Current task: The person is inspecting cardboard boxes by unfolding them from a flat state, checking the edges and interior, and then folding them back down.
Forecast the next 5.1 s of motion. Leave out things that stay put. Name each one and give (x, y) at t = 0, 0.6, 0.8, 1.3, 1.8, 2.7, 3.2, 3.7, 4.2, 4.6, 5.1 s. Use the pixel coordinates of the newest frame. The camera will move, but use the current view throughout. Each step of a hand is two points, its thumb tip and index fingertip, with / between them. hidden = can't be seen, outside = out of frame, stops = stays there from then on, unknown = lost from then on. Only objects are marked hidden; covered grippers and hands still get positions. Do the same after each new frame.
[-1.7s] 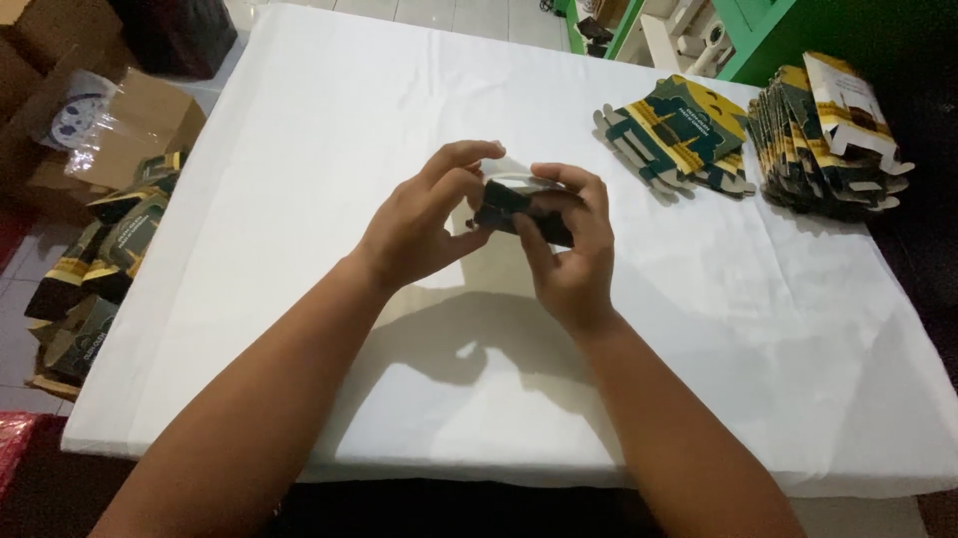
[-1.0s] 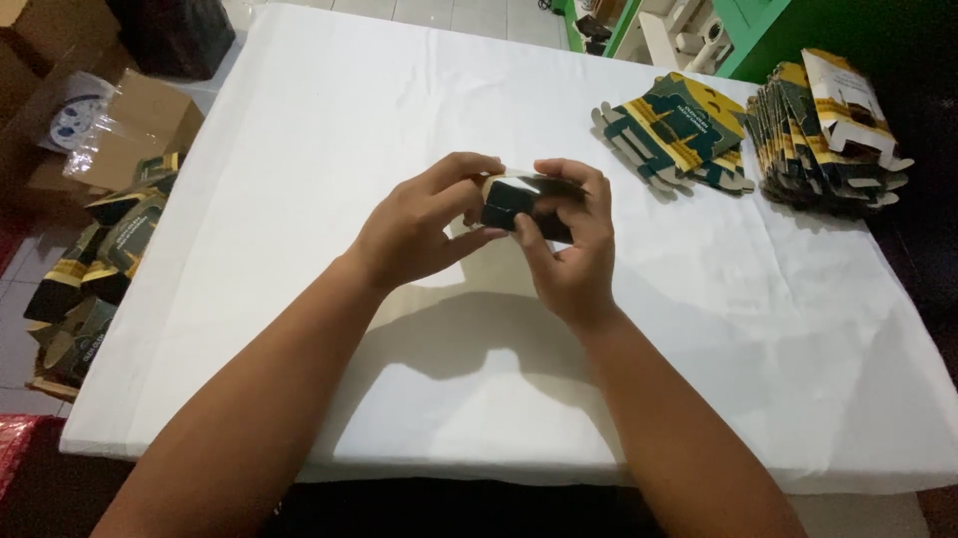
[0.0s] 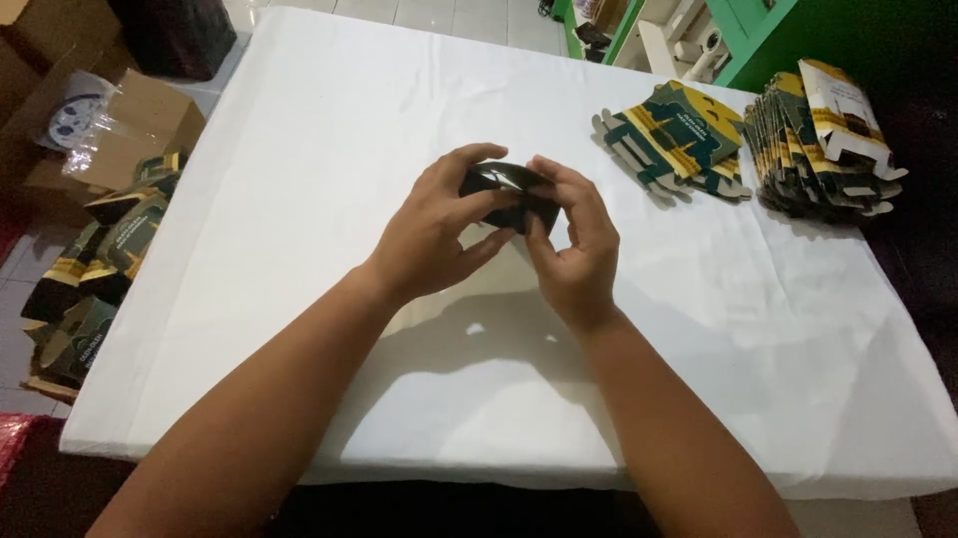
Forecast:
green and yellow cardboard box: (509, 196) (488, 187) (484, 182) (504, 167) (502, 189) (525, 210) (517, 204) (511, 190) (513, 202) (510, 206) (512, 107)
left hand: (505, 229)/(520, 202) (496, 206)/(488, 200) (496, 200)/(485, 194) (478, 176)/(464, 128) (520, 275)/(486, 174) (523, 278)/(517, 245) (513, 262)/(488, 218) (521, 257)/(512, 195) (508, 245)/(498, 165) (516, 236)/(505, 177) (464, 159)/(420, 119)
right hand: (528, 212)/(533, 188) (515, 214)/(522, 176) (514, 214)/(521, 182) (536, 205)/(566, 166) (539, 234)/(525, 197) (562, 216)/(540, 228) (532, 225)/(556, 236) (503, 235)/(557, 191) (508, 248)/(558, 164) (509, 237)/(540, 187) (553, 186)/(616, 148)

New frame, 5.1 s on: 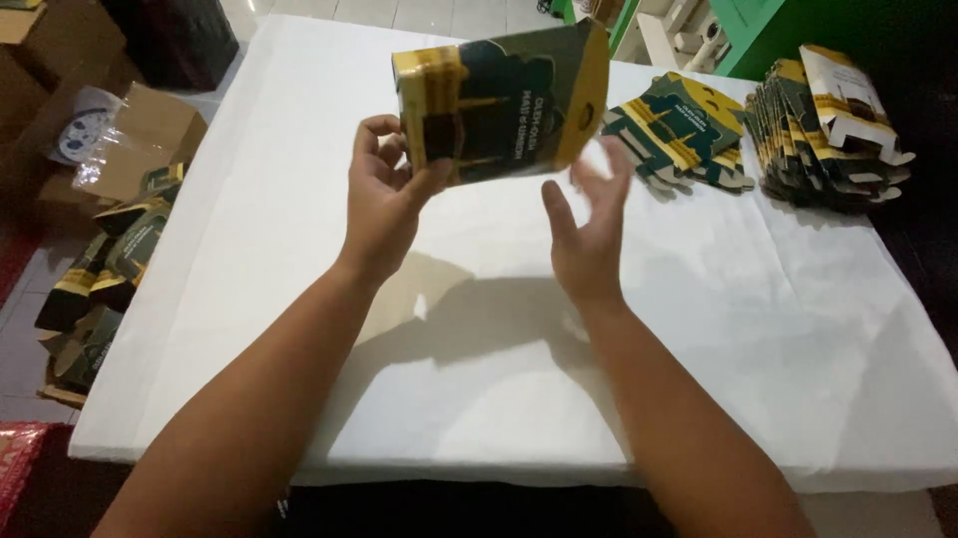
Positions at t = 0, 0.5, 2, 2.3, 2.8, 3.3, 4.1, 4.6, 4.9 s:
green and yellow cardboard box: (501, 108) (508, 186) (483, 198) (480, 198) (483, 199) (479, 198) (490, 208) stops
left hand: (455, 162)/(411, 124) (497, 210)/(457, 133) (447, 178)/(471, 158) (438, 175)/(463, 157) (467, 190)/(469, 162) (437, 170)/(458, 141) (470, 184)/(448, 187) (480, 197)/(478, 187) (481, 193)/(485, 181)
right hand: (545, 186)/(609, 145) (535, 197)/(570, 164) (517, 214)/(512, 167) (517, 214)/(524, 173) (503, 222)/(493, 197) (520, 217)/(546, 170) (508, 218)/(538, 197) (492, 214)/(488, 167) (521, 197)/(532, 159)

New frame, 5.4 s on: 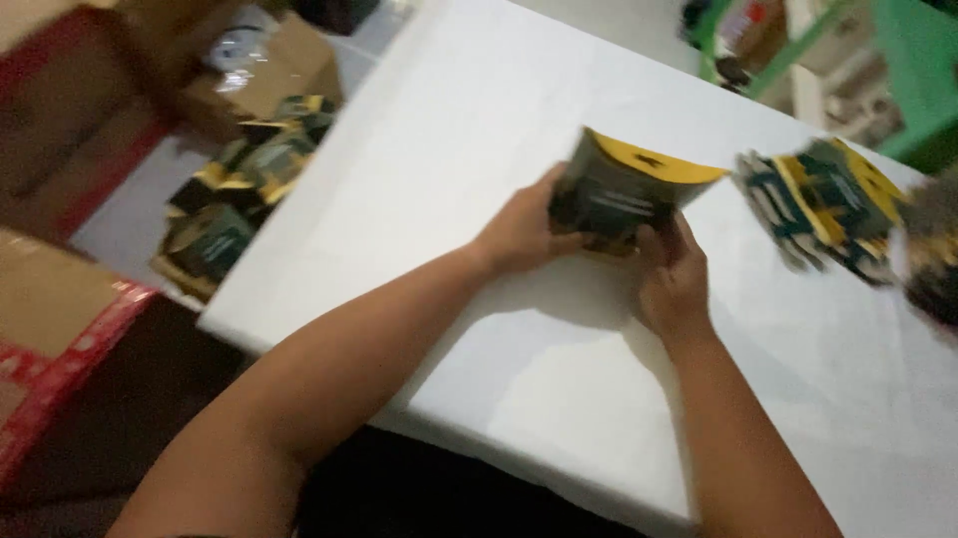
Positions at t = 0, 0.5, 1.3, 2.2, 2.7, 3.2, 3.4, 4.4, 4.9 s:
green and yellow cardboard box: (626, 191) (237, 75) hidden hidden hidden hidden hidden hidden hidden
green and yellow cardboard box: (820, 202) (820, 202) (820, 202) (829, 190) (667, 208) (690, 191) (701, 202) (729, 211) (726, 214)
left hand: (591, 241)/(587, 172) (232, 93)/(191, 83) (644, 210)/(638, 186) (630, 217)/(626, 212) (606, 149)/(618, 61) (640, 171)/(625, 149) (653, 204)/(644, 169) (678, 267)/(688, 130) (685, 312)/(724, 154)
right hand: (643, 224)/(640, 200) (599, 269)/(600, 234) (617, 251)/(619, 234) (920, 200)/(904, 189) (713, 205)/(734, 222) (745, 231)/(702, 182) (714, 225)/(697, 180) (815, 276)/(774, 166) (749, 229)/(736, 176)

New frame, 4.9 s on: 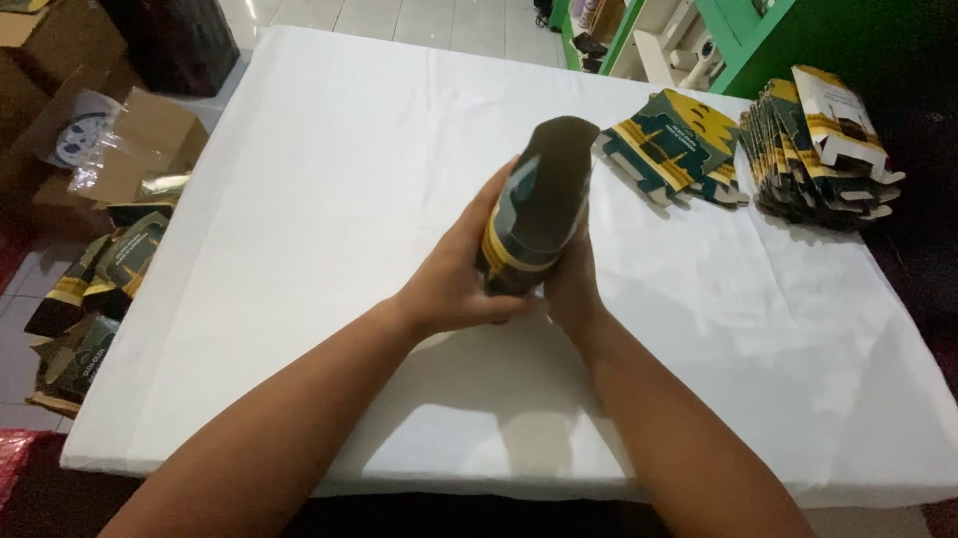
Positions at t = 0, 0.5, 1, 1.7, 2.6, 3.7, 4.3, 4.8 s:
green and yellow cardboard box: (536, 206) (518, 198) (506, 217) (508, 196) (515, 199) (536, 179) (520, 192) (505, 194)
left hand: (543, 301)/(519, 151) (540, 278)/(468, 133) (470, 203)/(481, 191) (520, 239)/(527, 209) (500, 244)/(494, 227) (491, 220)/(491, 163) (509, 248)/(518, 207) (503, 240)/(504, 228)
right hand: (574, 208)/(560, 159) (529, 230)/(540, 179) (542, 223)/(554, 193) (527, 246)/(571, 205) (523, 242)/(536, 223) (569, 188)/(588, 157) (511, 248)/(520, 234) (510, 237)/(517, 236)

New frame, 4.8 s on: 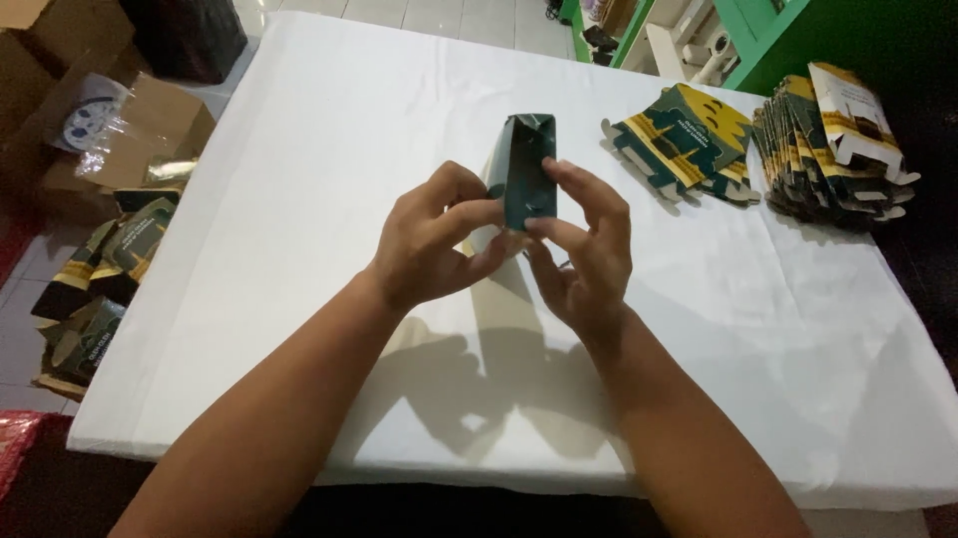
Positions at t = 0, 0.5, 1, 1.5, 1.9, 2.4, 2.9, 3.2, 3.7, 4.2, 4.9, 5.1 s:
green and yellow cardboard box: (522, 182) (522, 163) (529, 178) (518, 201) (531, 210) (534, 211) (540, 205) (535, 190) (525, 200) (521, 201) (513, 205) (504, 192)
left hand: (514, 231)/(517, 219) (520, 237)/(502, 189) (488, 206)/(486, 170) (496, 225)/(511, 165) (510, 237)/(515, 187) (503, 236)/(488, 224) (506, 224)/(501, 207) (498, 217)/(487, 202) (511, 229)/(521, 207) (531, 237)/(537, 202) (522, 237)/(512, 215) (519, 225)/(505, 197)
right hand: (521, 228)/(529, 228) (506, 291)/(499, 221) (638, 212)/(642, 176) (549, 202)/(550, 204) (524, 224)/(531, 239) (530, 223)/(537, 238) (561, 219)/(549, 196) (566, 212)/(564, 174) (558, 204)/(570, 196) (541, 211)/(555, 209) (520, 228)/(543, 193) (532, 218)/(546, 185)

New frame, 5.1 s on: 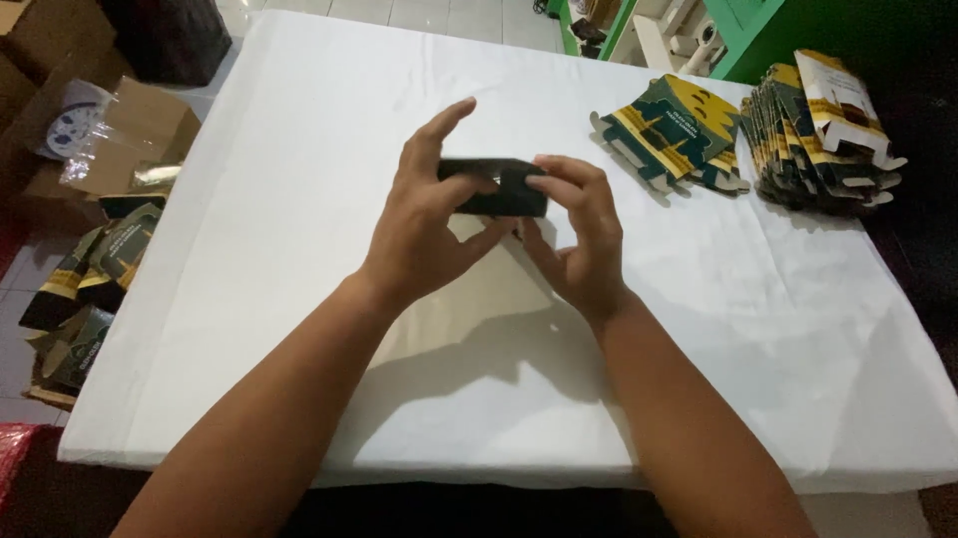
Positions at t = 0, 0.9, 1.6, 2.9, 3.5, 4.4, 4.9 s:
green and yellow cardboard box: (493, 188) (494, 182) (520, 207) (517, 178) (515, 211) (517, 117) (524, 153)
left hand: (509, 221)/(494, 193) (482, 184)/(461, 127) (512, 269)/(517, 210) (521, 257)/(519, 185) (526, 259)/(498, 174) (462, 157)/(425, 114) (472, 177)/(391, 106)
right hand: (521, 213)/(534, 179) (497, 234)/(529, 185) (542, 228)/(553, 174) (497, 224)/(568, 145) (507, 258)/(555, 178) (531, 192)/(649, 125) (558, 178)/(571, 178)

